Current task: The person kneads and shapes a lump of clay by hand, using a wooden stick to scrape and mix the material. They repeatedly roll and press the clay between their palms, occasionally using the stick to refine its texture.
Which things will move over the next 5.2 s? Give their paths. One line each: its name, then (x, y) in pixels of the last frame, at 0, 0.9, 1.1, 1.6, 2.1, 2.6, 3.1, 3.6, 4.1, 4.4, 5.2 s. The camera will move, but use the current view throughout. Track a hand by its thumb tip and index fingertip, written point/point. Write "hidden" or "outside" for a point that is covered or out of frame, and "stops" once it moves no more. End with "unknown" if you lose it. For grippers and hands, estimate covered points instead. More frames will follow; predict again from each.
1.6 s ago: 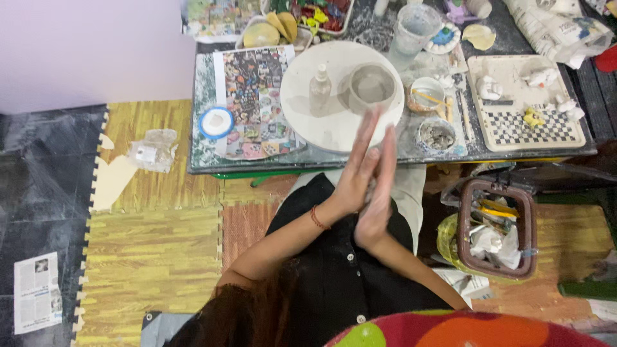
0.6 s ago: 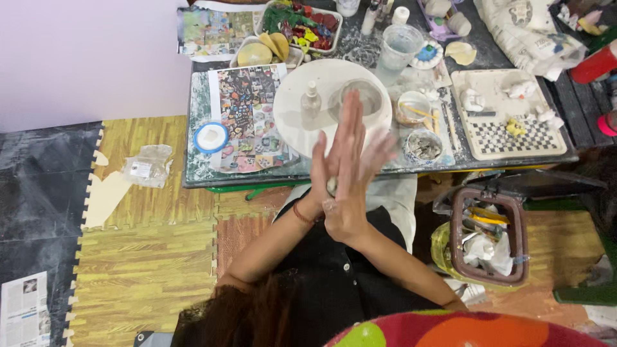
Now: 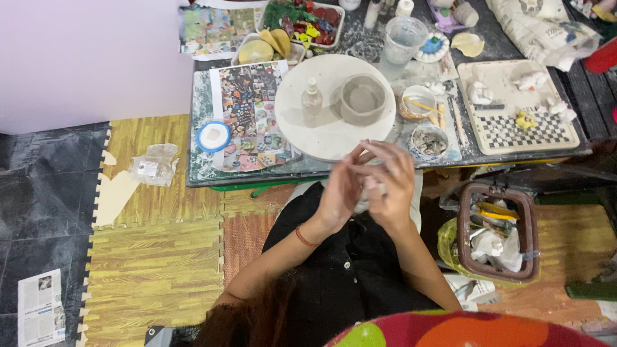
lump of grey clay: (367, 180) (372, 147) (378, 136) (369, 123) (393, 155) (404, 171) (393, 150) (384, 166) (390, 153) (385, 132) (390, 147)
flat wooden spatula stick: (442, 115) (442, 115) (442, 115) (442, 115) (442, 115) (442, 115) (442, 115) (442, 115) (430, 119) (447, 102) (420, 157)
left hand: (344, 158)/(368, 145) (364, 152)/(366, 136) (377, 142)/(372, 140) (365, 121)/(370, 114) (391, 159)/(393, 143) (396, 179)/(397, 168) (389, 147)/(400, 139) (389, 164)/(396, 162) (389, 156)/(390, 143) (388, 145)/(379, 121) (389, 155)/(382, 138)
right hand: (366, 179)/(355, 161) (386, 133)/(376, 140) (386, 123)/(384, 124) (376, 143)/(394, 87) (395, 150)/(396, 146) (407, 163)/(406, 178) (435, 130)/(410, 110) (435, 97)/(437, 91) (430, 136)/(441, 139) (466, 120)/(468, 115) (433, 170)/(436, 166)

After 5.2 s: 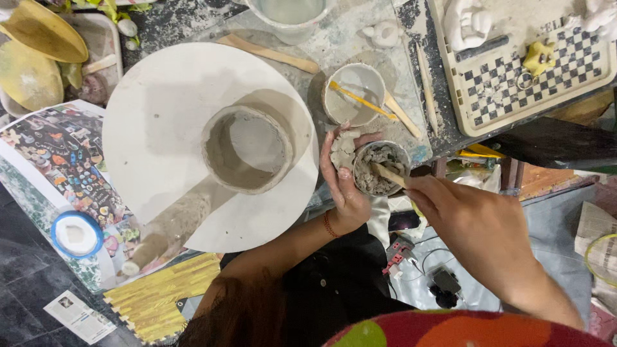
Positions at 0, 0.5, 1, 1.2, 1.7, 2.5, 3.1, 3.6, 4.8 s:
lump of grey clay: (344, 149) (351, 144) (359, 144) (362, 145) (361, 146) (358, 145) (356, 147) (354, 151) (389, 155)
flat wooden spatula stick: (391, 176) (383, 171) (388, 172) (391, 174) (388, 179) (390, 185) (399, 187) (422, 189) (413, 175)
left hand: (345, 168)/(329, 133) (340, 158)/(344, 124) (344, 154)/(348, 118) (346, 157)/(346, 119) (345, 157)/(343, 119) (342, 157)/(341, 117) (343, 157)/(342, 117) (340, 162)/(349, 122) (380, 175)/(387, 125)
right hand: (412, 199)/(418, 186) (393, 187)/(398, 176) (396, 182)/(403, 179) (401, 181)/(400, 180) (407, 191)/(399, 185) (408, 201)/(406, 192) (412, 193)/(408, 190) (437, 197)/(430, 192) (410, 197)/(423, 195)

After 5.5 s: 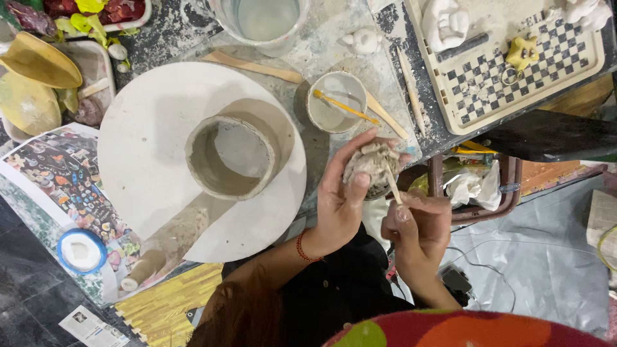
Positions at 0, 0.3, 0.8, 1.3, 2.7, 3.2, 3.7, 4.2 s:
lump of grey clay: (371, 166) (371, 174) (365, 165) (376, 169) (328, 205) (331, 186) (333, 166) (335, 167)
flat wooden spatula stick: (392, 184) (397, 198) (423, 216) (402, 196) (404, 183) (386, 178) (369, 173) (373, 178)
left hand: (364, 174)/(370, 133) (387, 192)/(373, 146) (369, 170)/(376, 138) (383, 176)/(391, 143) (329, 208)/(321, 183) (337, 196)/(315, 169) (333, 171)/(319, 149) (335, 175)/(319, 150)
right hand: (401, 212)/(411, 201) (404, 217)/(411, 208) (439, 236)/(442, 224) (420, 214)/(422, 205) (426, 214)/(429, 199) (418, 200)/(409, 189) (383, 195)/(388, 180) (390, 205)/(391, 188)

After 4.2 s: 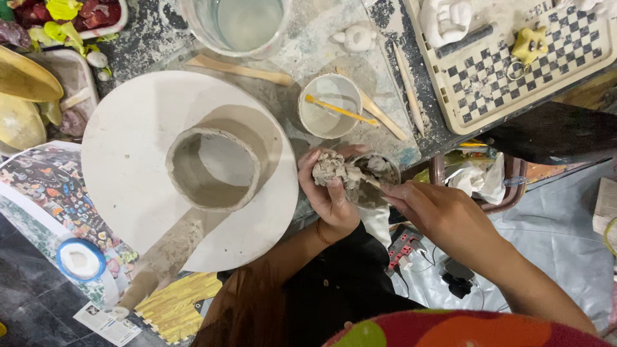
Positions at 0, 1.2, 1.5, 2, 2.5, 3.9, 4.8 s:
lump of grey clay: (334, 171) (345, 169) (345, 169) (346, 168) (346, 168) (333, 166) (372, 185)
flat wooden spatula stick: (374, 182) (384, 173) (382, 180) (379, 183) (383, 187) (422, 193) (389, 189)
left hand: (334, 179)/(317, 153) (347, 176)/(327, 149) (347, 176)/(328, 148) (345, 170)/(327, 144) (345, 170)/(327, 144) (321, 186)/(310, 140) (374, 195)/(369, 156)
right hand: (392, 210)/(393, 193) (397, 179)/(397, 169) (395, 183)/(390, 179) (386, 190)/(391, 181) (390, 193)/(393, 187) (434, 197)/(429, 190) (405, 197)/(410, 197)

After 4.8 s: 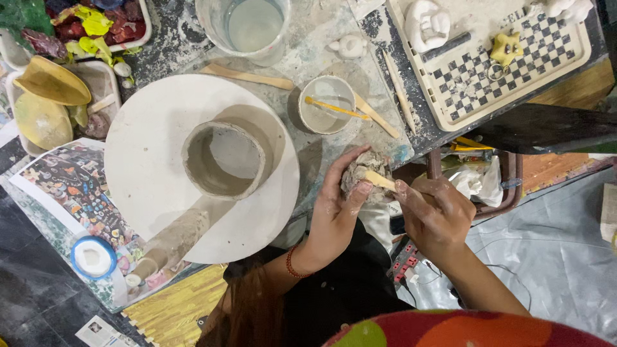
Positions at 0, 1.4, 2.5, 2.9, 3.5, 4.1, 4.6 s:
lump of grey clay: (365, 176) (355, 177) (356, 169) stops
flat wooden spatula stick: (382, 181) (395, 182) hidden hidden hidden hidden hidden
left hand: (367, 185)/(362, 150) (364, 193)/(355, 154) (347, 184)/(343, 150) (353, 188)/(346, 155) (347, 185)/(339, 153) stops
right hand: (398, 189)/(400, 186) (407, 190)/(410, 181) (362, 187)/(381, 178) (362, 188)/(377, 175) (370, 191)/(376, 168) (367, 196)/(376, 190) (377, 204)/(379, 195)

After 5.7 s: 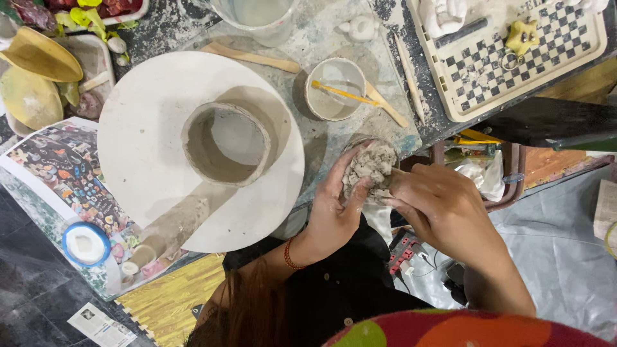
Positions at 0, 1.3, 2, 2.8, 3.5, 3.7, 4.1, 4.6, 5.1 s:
lump of grey clay: (369, 167) (367, 167) (339, 159) (338, 161) (353, 167) (359, 173) (368, 182) (377, 183) (377, 189)
flat wooden spatula stick: (397, 173) hidden (381, 168) (377, 168) (409, 180) (419, 184) (442, 193) stops
left hand: (368, 182)/(364, 147) (364, 172)/(361, 145) (332, 167)/(327, 136) (334, 166)/(329, 137) (348, 174)/(343, 143) (355, 175)/(355, 147) (361, 178)/(371, 158) (362, 192)/(379, 159) (380, 186)/(388, 171)
right hand: (389, 204)/(398, 197) (389, 194)/(394, 177) (397, 178)/(402, 172) (373, 176)/(391, 171) (383, 175)/(380, 151) (391, 168)/(391, 151) (406, 176)/(380, 142) (389, 177)/(378, 141) (389, 187)/(398, 141)

